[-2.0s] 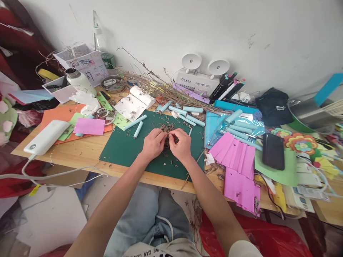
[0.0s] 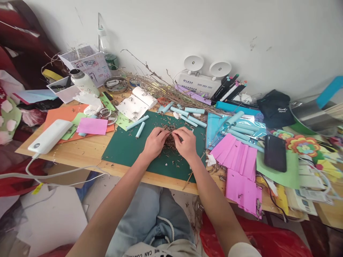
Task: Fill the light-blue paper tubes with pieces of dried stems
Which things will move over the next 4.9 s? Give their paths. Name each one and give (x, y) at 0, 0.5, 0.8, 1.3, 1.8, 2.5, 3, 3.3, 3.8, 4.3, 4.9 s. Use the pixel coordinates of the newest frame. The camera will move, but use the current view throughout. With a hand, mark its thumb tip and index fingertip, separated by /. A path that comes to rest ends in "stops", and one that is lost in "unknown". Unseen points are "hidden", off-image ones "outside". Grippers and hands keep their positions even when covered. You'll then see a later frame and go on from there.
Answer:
right hand: (174, 133)/(171, 135) (175, 134)/(172, 135) (176, 134)/(173, 136) (176, 134)/(174, 136) (174, 134)/(172, 131) (175, 133)/(173, 136) (187, 129)/(184, 131) (181, 132)/(178, 136) (181, 133)/(178, 135) (189, 147)/(191, 154) (177, 136)/(174, 131)

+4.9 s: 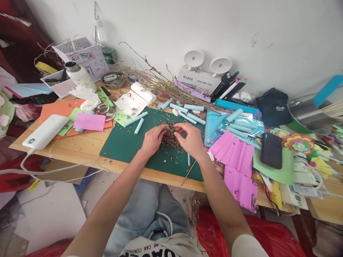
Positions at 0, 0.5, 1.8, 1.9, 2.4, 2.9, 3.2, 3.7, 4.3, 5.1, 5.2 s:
right hand: (176, 133)/(173, 127) (170, 130)/(166, 127) (169, 131)/(165, 128) (169, 130)/(165, 129) (176, 127)/(171, 127) (169, 131)/(166, 132) (169, 130)/(169, 127) (169, 130)/(167, 126) (171, 130)/(168, 127) (171, 131)/(168, 132) (171, 131)/(168, 132)

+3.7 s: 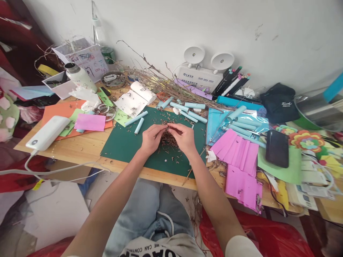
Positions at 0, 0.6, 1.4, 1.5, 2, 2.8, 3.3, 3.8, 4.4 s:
right hand: (169, 129)/(166, 125) (170, 129)/(167, 126) (171, 129)/(168, 131) (170, 130)/(168, 131) (171, 130)/(167, 126) (172, 130)/(168, 131) (176, 126)/(173, 127) (175, 127)/(171, 127) (173, 128)/(170, 129)

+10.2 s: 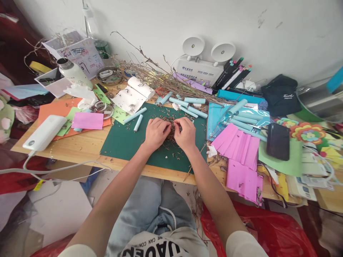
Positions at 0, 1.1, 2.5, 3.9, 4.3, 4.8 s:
left hand: (169, 125)/(169, 126) (162, 132)/(164, 132) (166, 123)/(168, 123) (155, 127)/(154, 129) (156, 126)/(154, 129) (153, 122)/(151, 128)

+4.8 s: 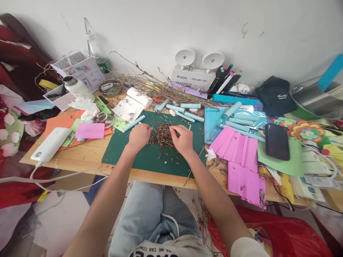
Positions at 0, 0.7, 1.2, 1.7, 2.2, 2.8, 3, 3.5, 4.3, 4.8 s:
left hand: (152, 129)/(150, 134) (154, 123)/(155, 125) (170, 123)/(167, 126) (166, 122)/(164, 126) (161, 121)/(160, 125) (161, 123)/(159, 127) (164, 125)/(162, 124) (170, 130)/(165, 128) (168, 130)/(165, 129) (159, 123)/(161, 121)

